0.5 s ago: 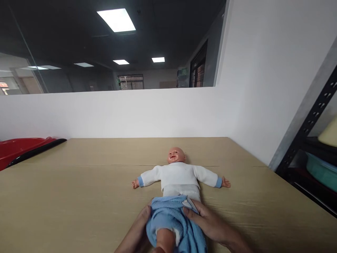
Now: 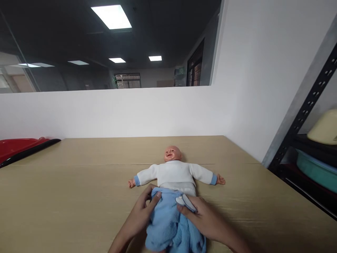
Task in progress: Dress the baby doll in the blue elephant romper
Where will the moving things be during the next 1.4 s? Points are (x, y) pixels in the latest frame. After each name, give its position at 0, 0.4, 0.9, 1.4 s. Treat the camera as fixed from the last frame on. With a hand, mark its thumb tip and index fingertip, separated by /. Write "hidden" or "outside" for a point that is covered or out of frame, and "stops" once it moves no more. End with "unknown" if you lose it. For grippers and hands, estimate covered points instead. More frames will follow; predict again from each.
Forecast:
blue elephant romper: (172, 221) (181, 227) (189, 220) (195, 221)
left hand: (163, 193)/(163, 196) (177, 219)/(179, 208) (198, 218)/(200, 193) (189, 222)/(185, 196)

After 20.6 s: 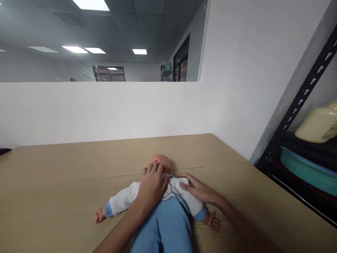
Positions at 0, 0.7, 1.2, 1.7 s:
blue elephant romper: (166, 222) (168, 219) (173, 218) (177, 219)
left hand: (165, 175)/(165, 172) (145, 210)/(144, 211) (140, 203)/(144, 199) (191, 189)/(183, 165)

